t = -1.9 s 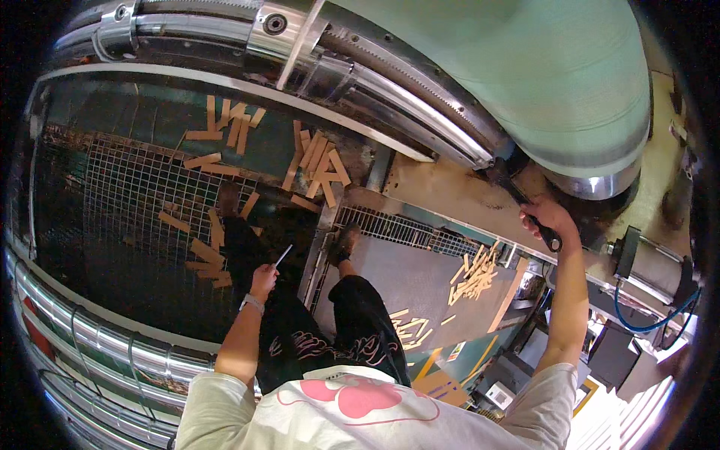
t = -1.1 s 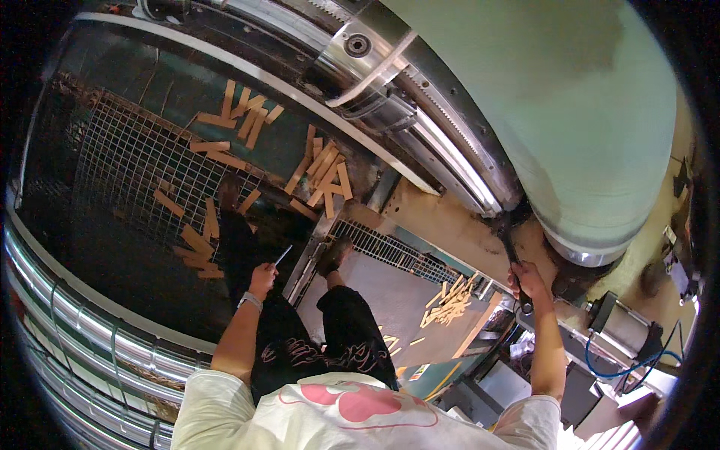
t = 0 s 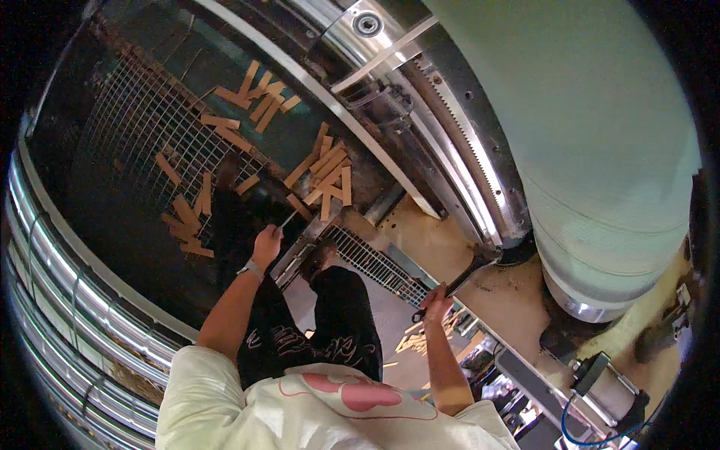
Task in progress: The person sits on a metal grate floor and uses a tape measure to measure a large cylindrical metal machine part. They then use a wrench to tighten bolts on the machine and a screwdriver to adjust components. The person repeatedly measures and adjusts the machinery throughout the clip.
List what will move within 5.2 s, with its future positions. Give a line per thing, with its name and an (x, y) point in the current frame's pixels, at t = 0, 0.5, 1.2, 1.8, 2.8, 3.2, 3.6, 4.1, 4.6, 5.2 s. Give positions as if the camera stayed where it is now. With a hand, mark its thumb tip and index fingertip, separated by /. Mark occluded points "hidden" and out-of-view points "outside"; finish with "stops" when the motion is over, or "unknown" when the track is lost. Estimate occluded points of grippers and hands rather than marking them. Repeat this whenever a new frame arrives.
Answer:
black adjustable wrench: (459, 281) (460, 281) (467, 288) (467, 262) (479, 242) (482, 236) (485, 245) (483, 238) stops
silver L-shaped hex key: (287, 220) (369, 144) (383, 125) (382, 124) (385, 120) (383, 121) (387, 127) (384, 123) stops
left hand: (281, 229)/(281, 237) (356, 144)/(361, 137) (368, 122)/(366, 119) stops
right hand: (444, 283)/(437, 292) (452, 291)/(442, 290) (463, 298)/(460, 297) (455, 264)/(446, 262) (468, 233)/(465, 227) (473, 228)/(475, 222) (476, 238)/(470, 232) (475, 231)/(466, 227) stops

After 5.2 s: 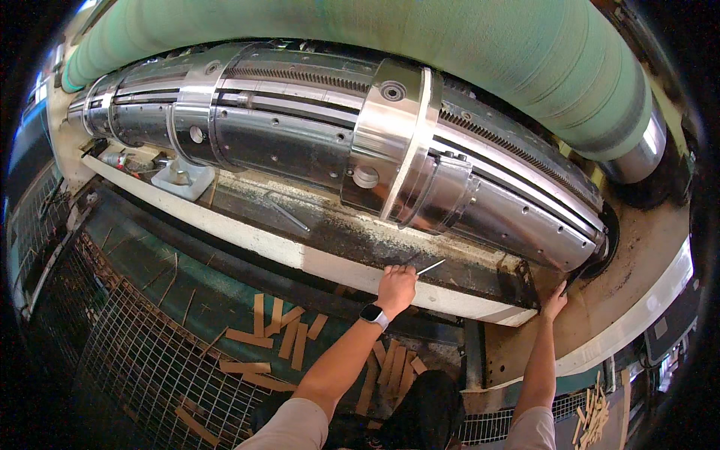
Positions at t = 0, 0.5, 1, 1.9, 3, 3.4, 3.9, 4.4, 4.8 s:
black adjustable wrench: (575, 274) (572, 275) (574, 274) (452, 323) (298, 228) stops
silver L-shaped hex key: (428, 268) (426, 267) (426, 268) (426, 268) hidden hidden hidden (627, 249) (624, 246)
left hand: (415, 277)/(410, 277) (413, 277)/(408, 277) (415, 276)/(409, 277) (415, 276)/(410, 275) (414, 292)/(409, 287) (399, 302)/(401, 296) (406, 299)/(403, 288) (402, 294)/(397, 286) (399, 291)/(398, 287)
right hand: (564, 280)/(554, 289) (562, 280)/(552, 286) (563, 279)/(554, 283) (466, 355)/(472, 350) (374, 278)/(374, 270) (412, 309)/(412, 297) (482, 328)/(478, 332) (629, 247)/(627, 245) (628, 245)/(626, 245)

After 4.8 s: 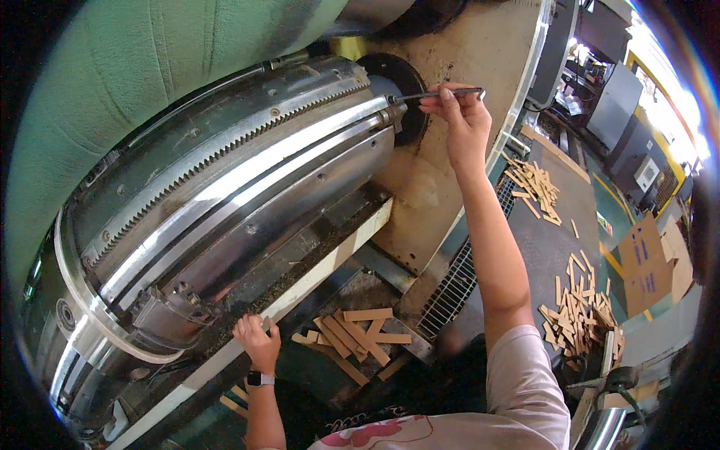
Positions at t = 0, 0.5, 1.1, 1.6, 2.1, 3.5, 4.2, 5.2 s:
silver L-shaped hex key: (441, 93) (438, 87) (455, 85) (449, 97) (442, 86) (453, 98) (440, 92) (415, 98)
left hand: (267, 321)/(261, 322) (299, 307)/(294, 300) (427, 99)/(425, 99) (418, 101)/(418, 98) (418, 95)/(417, 87) (434, 110)/(437, 93) (297, 283)/(289, 266) (269, 317)/(258, 311)
right hand: (446, 89)/(443, 89) (438, 81)/(439, 82) (453, 82)/(457, 95) (477, 87)/(467, 89) (466, 112)/(475, 110) (462, 103)/(479, 109) (458, 88)/(447, 84) (429, 109)/(429, 106)

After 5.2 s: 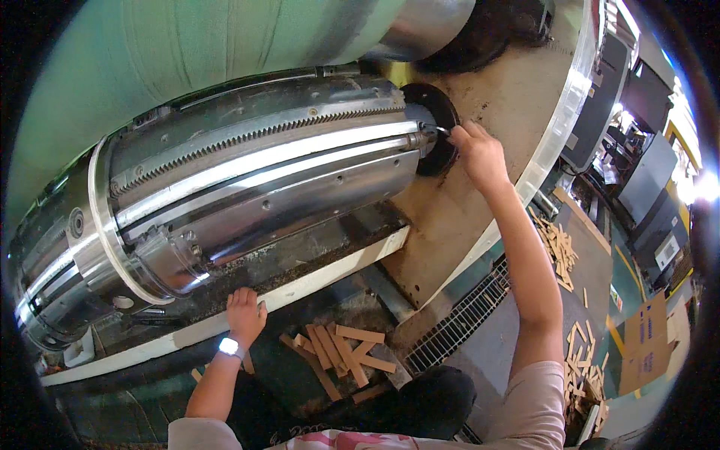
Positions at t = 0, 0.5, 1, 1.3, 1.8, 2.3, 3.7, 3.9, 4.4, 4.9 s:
silver L-shaped hex key: (447, 132) (442, 126) (447, 135) (443, 142) (452, 148) (448, 159) (420, 376) (414, 388) (486, 379) hidden
left hand: (263, 305)/(255, 297) (266, 304)/(256, 297) (268, 302)/(257, 299) (270, 300)/(258, 298) (276, 298)/(265, 297) (273, 298)/(262, 296) (221, 310)/(215, 305) (242, 313)/(237, 308) (494, 442)/(481, 441) outside
right hand: (458, 144)/(459, 141) (457, 122)/(452, 115) (442, 146)/(449, 146) (439, 152)/(443, 152) (454, 153)/(444, 164) (449, 139)/(443, 154) (396, 384)/(391, 381) (388, 386)/(384, 387) (460, 375)/(463, 369) outside

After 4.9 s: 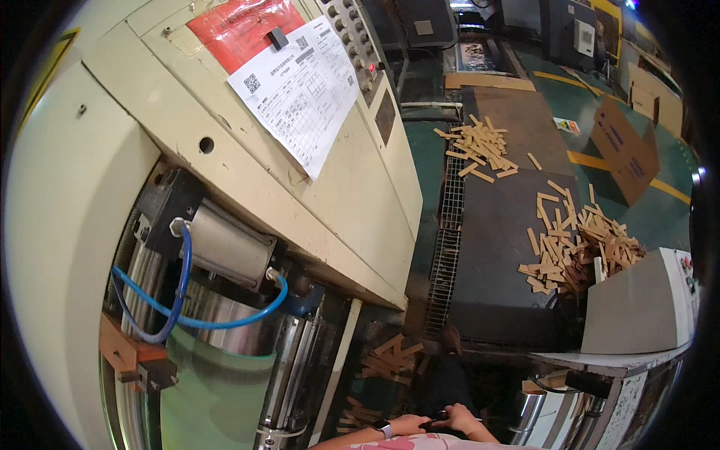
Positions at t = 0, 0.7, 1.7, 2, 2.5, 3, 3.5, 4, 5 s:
left hand: (426, 432)/(430, 422) (401, 442)/(404, 438) (415, 440)/(424, 438) (430, 434)/(437, 430) (433, 443)/(438, 433) (428, 427)/(436, 430) (419, 426)/(425, 428) (414, 440)/(420, 439) (398, 421)/(397, 418)
right hand: (434, 423)/(446, 415) outside (445, 448)/(448, 445) (454, 445)/(458, 443) (451, 447)/(452, 444) (451, 435)/(453, 425) (443, 434)/(444, 425) (442, 440)/(446, 430) (388, 422)/(393, 410)

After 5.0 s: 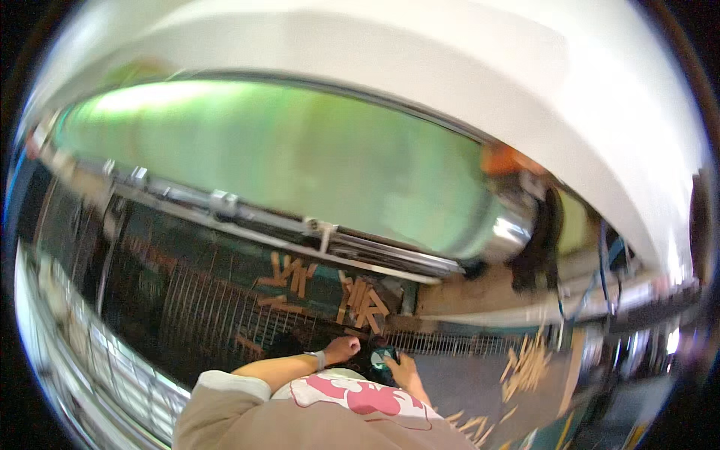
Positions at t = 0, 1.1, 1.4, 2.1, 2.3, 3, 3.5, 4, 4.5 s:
silver L-shaped hex key: hidden hidden hidden (211, 208) (194, 205) hidden hidden hidden hidden
green tape measure: (382, 359) (198, 331) (191, 355) (205, 353) (203, 363) (196, 351) (200, 361) (208, 362) (212, 355)
silver hex key: hidden hidden hidden hidden hidden hidden (284, 220) (297, 216) (309, 212)
left hand: (359, 353)/(357, 349) (205, 328)/(211, 328) (190, 351)/(194, 352) (207, 347)/(208, 349) (207, 351)/(207, 353) (200, 341)/(201, 342) (205, 350)/(207, 352) (211, 355)/(212, 358) (216, 344)/(217, 346)
right hand: (385, 357)/(390, 356) (197, 280)/(203, 276) (190, 281)/(199, 278) (212, 209)/(208, 203) (191, 207)/(189, 201) (201, 230)/(195, 223) (283, 237)/(284, 231) (310, 215)/(313, 210) (306, 218)/(308, 214)

